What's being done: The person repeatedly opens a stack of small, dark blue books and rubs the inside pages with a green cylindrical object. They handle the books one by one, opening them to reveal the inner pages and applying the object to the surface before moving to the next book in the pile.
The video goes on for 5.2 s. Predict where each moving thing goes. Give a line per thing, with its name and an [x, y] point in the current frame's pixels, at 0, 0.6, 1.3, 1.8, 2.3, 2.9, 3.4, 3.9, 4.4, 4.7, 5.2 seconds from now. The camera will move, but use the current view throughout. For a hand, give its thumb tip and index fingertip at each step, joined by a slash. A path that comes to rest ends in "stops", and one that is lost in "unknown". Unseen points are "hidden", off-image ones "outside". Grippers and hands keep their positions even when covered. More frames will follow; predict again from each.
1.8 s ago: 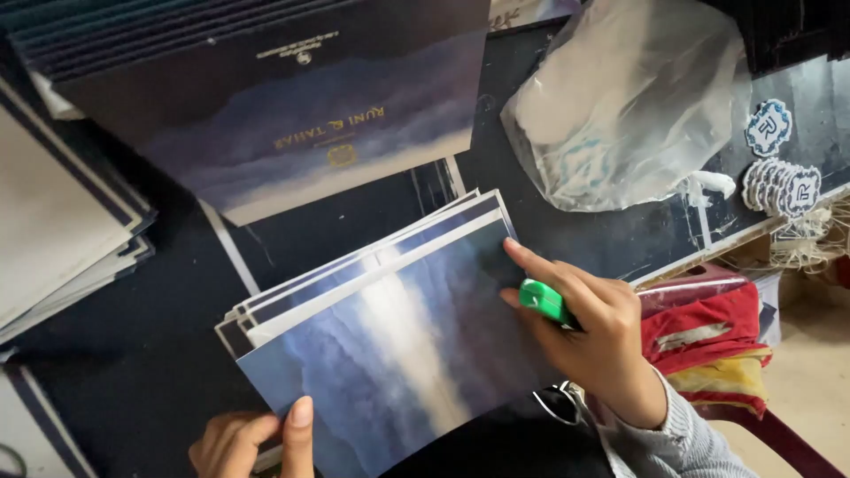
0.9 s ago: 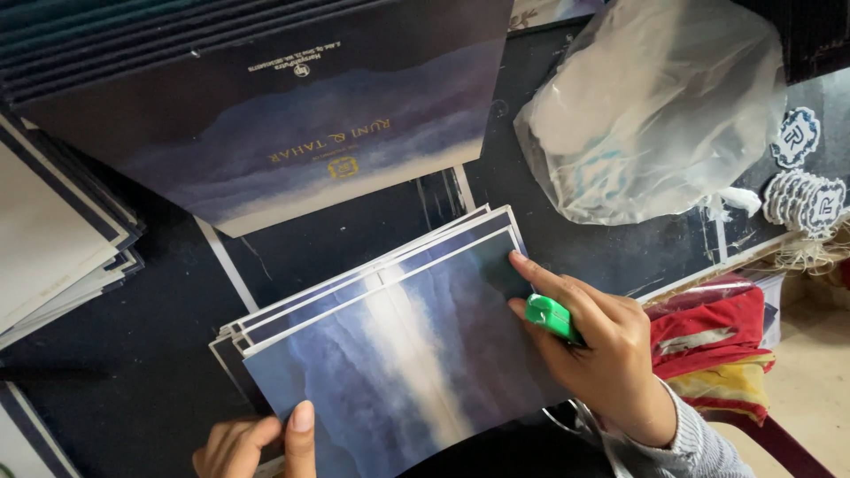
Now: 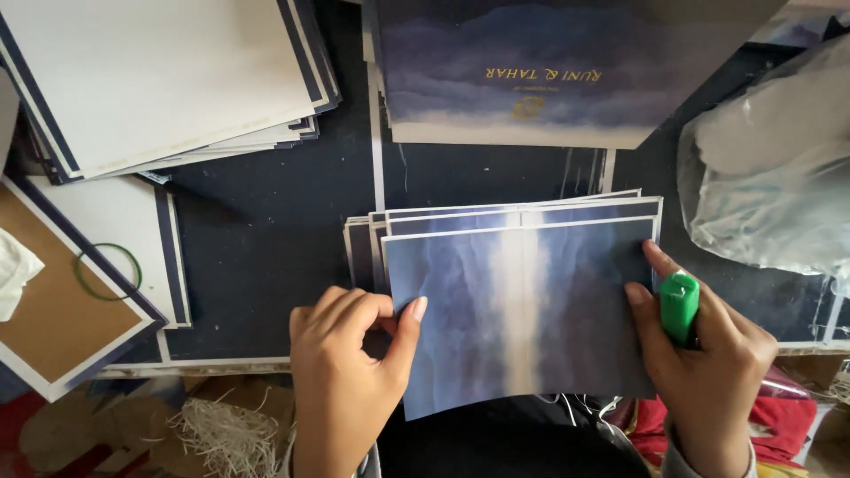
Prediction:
green stick-shaped tool: [679, 308] [663, 303] [734, 334] [697, 367] [684, 354] [638, 271] [495, 359] [449, 348] [654, 373] [570, 342] [801, 343]
blue gatefold invitation card: [521, 316] [515, 310] [510, 300] [508, 299] [504, 298] [522, 294] [517, 297] [518, 298] [523, 316] [519, 309] [531, 321]
left hand: [420, 305]/[393, 341] [419, 298]/[392, 342] [451, 359]/[376, 317] [447, 358]/[379, 312] [446, 360]/[379, 312] [469, 343]/[377, 311] [436, 381]/[387, 373] [339, 363]/[317, 360] [466, 390]/[399, 324] [399, 363]/[365, 360] [400, 361]/[348, 346]
right hand: [636, 284]/[659, 250] [635, 290]/[645, 250] [658, 337]/[664, 282] [627, 364]/[644, 373] [618, 362]/[663, 377] [645, 268]/[630, 241] [447, 341]/[406, 349] [430, 331]/[352, 343] [635, 373]/[692, 324] [501, 353]/[610, 305] [767, 353]/outside

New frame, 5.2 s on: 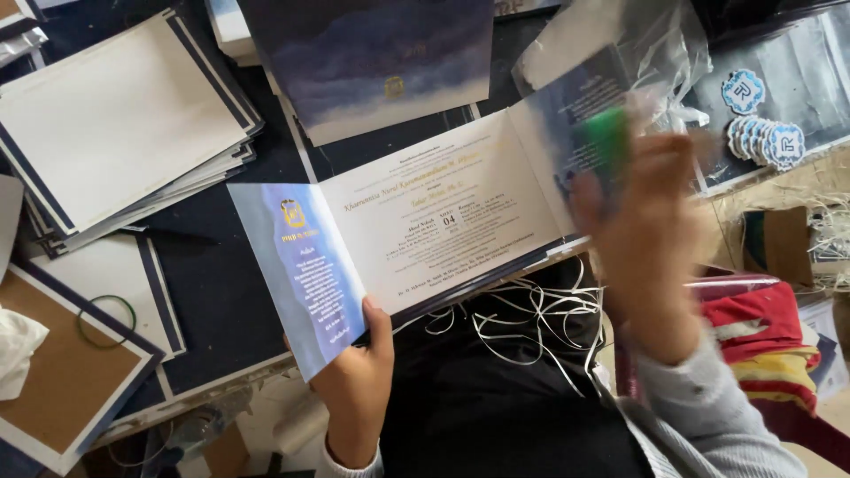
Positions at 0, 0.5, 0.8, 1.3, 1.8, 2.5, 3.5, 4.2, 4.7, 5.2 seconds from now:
green stick-shaped tool: [610, 149] [356, 249] [465, 131] [635, 197] [473, 210] [455, 219] [439, 149] [419, 303] [489, 389] [773, 223]
blue gatefold invitation card: [122, 122] [122, 122] [122, 122] [122, 122] [122, 122] [122, 122] [132, 116] [359, 140] [454, 218] [345, 259]
navy cover board with brown back: [381, 56] [381, 56] [381, 56] [381, 56] [381, 56] [389, 41] [438, 220] [461, 224] stops
left hand: [365, 300]/[316, 293] [373, 302]/[320, 294] [380, 302]/[326, 284] [401, 305]/[382, 237] [390, 163]/[372, 167] [362, 46]/outside [112, 177]/[42, 214] [332, 295]/[327, 274] [408, 412]/[441, 304] [287, 300]/[267, 257]
right hand: [592, 163]/[645, 142] [370, 264]/[343, 208] [481, 183]/[469, 150] [680, 201]/[660, 189] [473, 197]/[450, 159] [451, 215]/[414, 174] [464, 157]/[432, 122] [383, 269]/[377, 260] [443, 355]/[462, 346] [680, 236]/[698, 231]

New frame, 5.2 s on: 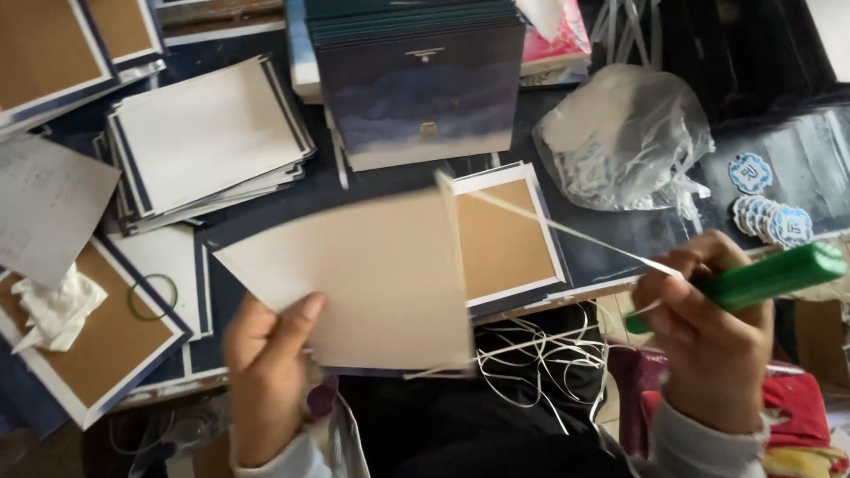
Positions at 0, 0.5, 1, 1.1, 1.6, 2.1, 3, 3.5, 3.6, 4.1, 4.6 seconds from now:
green stick-shaped tool: [741, 287] [599, 378] [625, 314] [644, 298] [684, 267] [719, 239] [554, 241] [554, 239] [556, 238] [556, 235] [565, 232]
blue gatefold invitation card: [365, 281] [55, 258] [474, 267] [494, 243] [697, 225] [516, 269] [455, 246] [455, 241] [456, 240] [457, 241] [454, 224]
navy cover board with brown back: [485, 246] [485, 246] [485, 246] [485, 246] [447, 245] [455, 217] hidden hidden hidden hidden hidden
thin white tape backing strip: [564, 230] [519, 304] hidden hidden hidden hidden hidden hidden hidden hidden hidden
left hand: [312, 300]/[302, 263] [52, 329]/outside [470, 354]/[493, 334] [458, 375]/[484, 313] [435, 261]/[439, 220] [373, 302]/[368, 287] [356, 307]/[348, 323] [357, 299]/[349, 332] [358, 299]/[350, 337] [363, 300]/[350, 328] [381, 255]/[372, 275]
right hand: [660, 289]/[677, 287] [607, 403]/[589, 372] [565, 332]/[575, 299] [565, 305]/[591, 255] [791, 215]/[793, 226] [640, 229]/[661, 202] [530, 222]/[535, 186] [531, 221]/[534, 186] [532, 221]/[534, 186] [532, 220]/[533, 185] [535, 223]/[535, 194]

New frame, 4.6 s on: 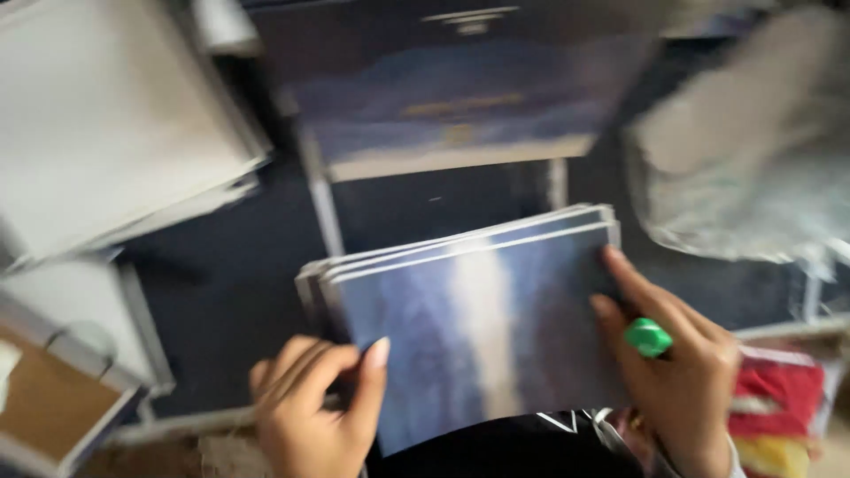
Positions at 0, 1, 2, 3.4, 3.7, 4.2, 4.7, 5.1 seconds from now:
green stick-shaped tool: [648, 337] [640, 332] [722, 339] [609, 241] [442, 392] [461, 455] [561, 407] [611, 371]
blue gatefold invitation card: [489, 335] [497, 341] [503, 360] [493, 361] [486, 370] [482, 375] [485, 396] [481, 412]
left hand: [377, 342]/[363, 374] [387, 341]/[361, 377] [409, 377]/[343, 360] [419, 383]/[347, 402] [422, 430]/[364, 442] [332, 446]/[304, 398] [449, 454]/[395, 412] outside/[501, 467]
right hand: [602, 298]/[612, 260] [604, 301]/[617, 257] [634, 352]/[632, 304] [604, 241]/[590, 219] [419, 385]/[359, 385] [423, 472]/[371, 476] [549, 416]/[591, 364] [585, 393]/[588, 334]

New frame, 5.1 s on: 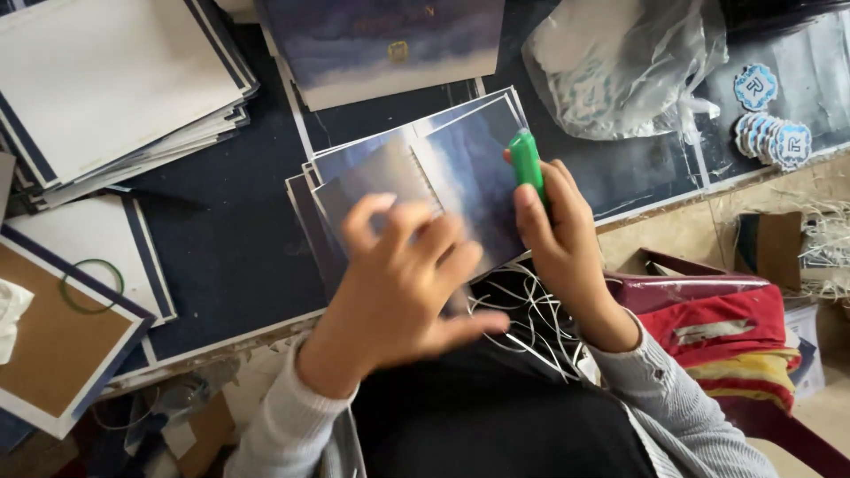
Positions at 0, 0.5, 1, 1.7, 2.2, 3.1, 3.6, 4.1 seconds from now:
green stick-shaped tool: [530, 179] [482, 178] [461, 217] [483, 227] [624, 155] [442, 215] [516, 208] [438, 175]
blue gatefold invitation card: [436, 212] [434, 218] [443, 200] [449, 202] [448, 200] [444, 194] hidden hidden
navy cover board with brown back: [390, 35] [390, 35] [390, 35] [390, 35] [390, 35] [391, 5] [452, 207] [433, 202]
left hand: [506, 318]/[461, 262] [377, 292]/[332, 284] [385, 290]/[374, 285] [375, 280]/[341, 244] [432, 263]/[378, 209] [361, 16]/outside [438, 278]/[429, 221] [98, 149]/[19, 185]
right hand: [514, 196]/[510, 163] [481, 228]/[499, 143] [491, 273]/[506, 194] [515, 250]/[489, 241] [627, 149]/[598, 122] [452, 222]/[416, 182] [530, 224]/[514, 174] [461, 179]/[433, 152]

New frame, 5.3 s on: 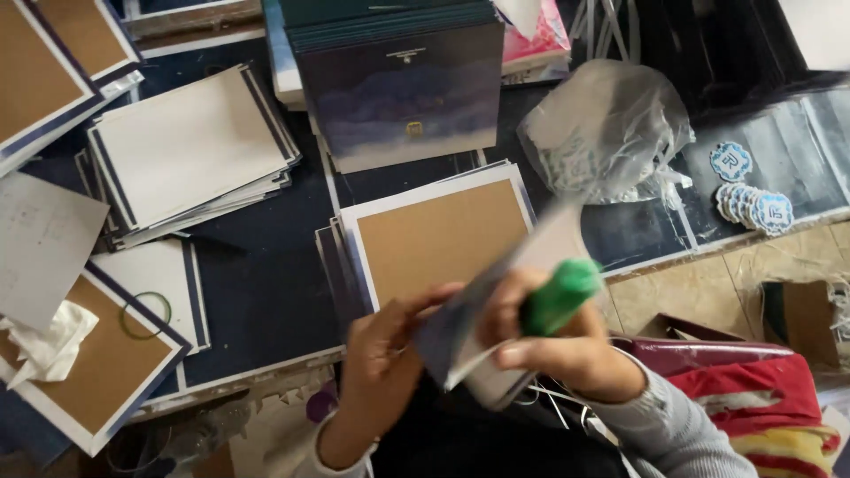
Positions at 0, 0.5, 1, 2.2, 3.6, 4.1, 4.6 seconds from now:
green stick-shaped tool: [558, 299] [644, 332] [609, 345] [644, 296] [545, 224] [544, 225] [552, 220]
blue gatefold invitation card: [511, 299] [68, 268] [407, 265] [472, 292] [450, 244] [444, 226] [438, 229]
thin white tape backing strip: [475, 362] [442, 288] hidden hidden hidden hidden hidden
left hand: [431, 328]/[427, 306] outside [411, 342]/[412, 345] [383, 333]/[366, 343] [360, 310]/[345, 345] [374, 263]/[362, 283] [375, 256]/[360, 287]
right hand: [501, 356]/[513, 338] [609, 362]/[612, 356] [592, 398]/[561, 326] [575, 279]/[604, 230] [517, 222]/[522, 186] [519, 223]/[523, 190] [521, 218]/[529, 188]

